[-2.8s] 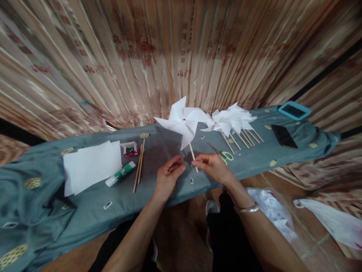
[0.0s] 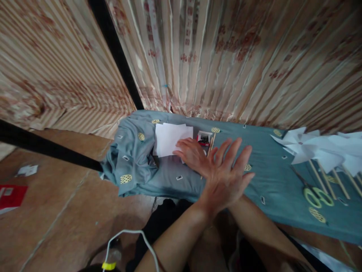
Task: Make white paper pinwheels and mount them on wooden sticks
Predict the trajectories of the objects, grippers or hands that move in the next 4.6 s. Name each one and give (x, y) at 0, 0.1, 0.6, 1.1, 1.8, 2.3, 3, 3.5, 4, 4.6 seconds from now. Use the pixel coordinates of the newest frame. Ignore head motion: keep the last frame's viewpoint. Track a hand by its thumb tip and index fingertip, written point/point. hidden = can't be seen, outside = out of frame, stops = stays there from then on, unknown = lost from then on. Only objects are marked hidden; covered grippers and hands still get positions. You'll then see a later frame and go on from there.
square white paper sheet: (173, 140) (173, 140) (173, 140) (173, 139) (218, 129) (272, 169) (253, 177) (256, 172) (250, 176) (248, 178)
left hand: (256, 172)/(250, 147) (251, 171)/(246, 146) (245, 168)/(240, 145) (249, 171)/(243, 147) (264, 183)/(258, 153) (261, 179)/(262, 154) (246, 200)/(253, 177) (249, 181)/(249, 178) (236, 176)/(232, 163) (231, 180)/(231, 176)
right hand: (177, 161)/(174, 146) (168, 160)/(167, 143) (162, 158)/(165, 145) (164, 151)/(163, 150) (254, 131)/(252, 136) (299, 171)/(300, 176) (283, 182)/(281, 176) (274, 193)/(263, 184) (265, 182)/(263, 170) (264, 181)/(259, 173)

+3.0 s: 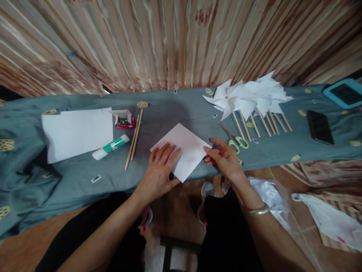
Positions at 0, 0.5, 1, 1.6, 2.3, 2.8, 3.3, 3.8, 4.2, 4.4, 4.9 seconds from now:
square white paper sheet: (181, 151) (179, 146) (177, 151) (175, 154) (177, 165) (173, 157) (173, 155) stops
left hand: (179, 175)/(180, 150) (174, 158)/(178, 153) (161, 157)/(160, 142) (158, 163)/(161, 157) (162, 176)/(169, 174) (159, 168)/(161, 164) (182, 184)/(184, 165) unknown
right hand: (203, 147)/(208, 140) (196, 161)/(189, 155) (190, 152)/(191, 140) (190, 152)/(189, 144) (195, 172)/(189, 171) (188, 156)/(188, 153) (187, 154)/(189, 152) (186, 151)/(188, 151) (186, 152)/(187, 151) (186, 152)/(186, 151) (186, 155)/(193, 142)

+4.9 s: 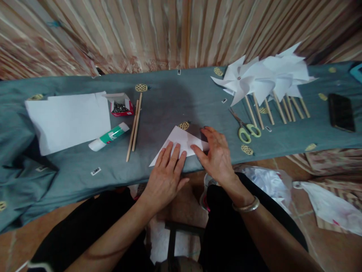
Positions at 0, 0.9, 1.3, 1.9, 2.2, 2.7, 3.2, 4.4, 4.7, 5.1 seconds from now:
square white paper sheet: (178, 144) (180, 144) (180, 145) (181, 145) (179, 147) (177, 147) (174, 148) (191, 138) (191, 153) (193, 152)
left hand: (187, 177)/(186, 153) (186, 176)/(191, 155) (187, 177)/(191, 154) (165, 179)/(166, 159) (159, 182)/(160, 162) (158, 183)/(157, 163) (146, 189)/(145, 168) (177, 165)/(183, 150) (164, 148)/(178, 139) (175, 153)/(183, 153)
right hand: (192, 144)/(199, 130) (215, 147)/(216, 133) (193, 152)/(209, 132) (210, 145)/(217, 131) (219, 145)/(220, 132) (209, 150)/(206, 135) (200, 156)/(193, 144) (194, 158)/(187, 155) (201, 167)/(195, 167) (209, 165)/(203, 164)

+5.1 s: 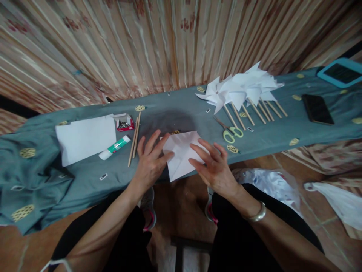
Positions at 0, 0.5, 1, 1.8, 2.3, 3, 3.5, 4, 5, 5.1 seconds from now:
square white paper sheet: (182, 153) (179, 151) (180, 146) stops
left hand: (167, 156)/(174, 156) (166, 164)/(171, 162) (167, 152)/(166, 138) (186, 169)/(185, 149) stops
right hand: (195, 162)/(190, 162) (192, 164)/(186, 159) (193, 152)/(192, 143) (192, 149)/(194, 140) (194, 148)/(195, 138) (193, 147)/(195, 137) (193, 147)/(194, 138) (193, 147)/(195, 138) (191, 152)/(195, 138) (195, 153)/(199, 138)

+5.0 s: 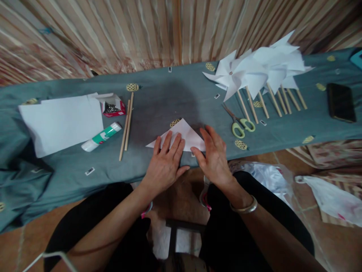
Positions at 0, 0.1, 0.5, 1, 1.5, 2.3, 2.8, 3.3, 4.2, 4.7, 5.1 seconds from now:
square white paper sheet: (182, 138) (182, 137) (182, 138) (181, 138) (182, 139) (181, 139) (177, 128) (173, 131) (176, 128) (159, 121) (153, 119)
scissors with light green handles: (239, 122) (239, 122) (239, 122) (239, 122) (239, 122) (239, 122) (239, 122) (239, 122) (236, 123) (235, 123) (219, 129)
right hand: (193, 147)/(199, 130) (198, 147)/(203, 130) (210, 148)/(212, 132) (209, 148)/(213, 132) (211, 147)/(210, 134) (202, 146)/(201, 143) (210, 139)/(206, 139) (213, 136)/(206, 136) (196, 123)/(195, 118) (238, 130)/(240, 125) (221, 134)/(222, 128)

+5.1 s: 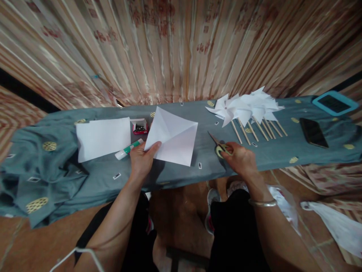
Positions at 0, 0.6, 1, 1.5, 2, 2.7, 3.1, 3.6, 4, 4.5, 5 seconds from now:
square white paper sheet: (173, 137) (167, 116) (161, 123) (158, 123) (164, 124) stops
scissors with light green handles: (221, 147) (204, 144) (197, 154) (189, 168) stops
left hand: (160, 143)/(158, 142) (158, 126)/(155, 127) (149, 130)/(146, 136) (149, 131)/(144, 140) (155, 132)/(150, 140) stops
right hand: (223, 152)/(224, 146) (206, 148)/(203, 146) (199, 157)/(192, 153) (188, 177)/(180, 167) (190, 173)/(180, 166) (190, 172)/(180, 166) (189, 173)/(180, 166) (187, 176)/(180, 166) stops

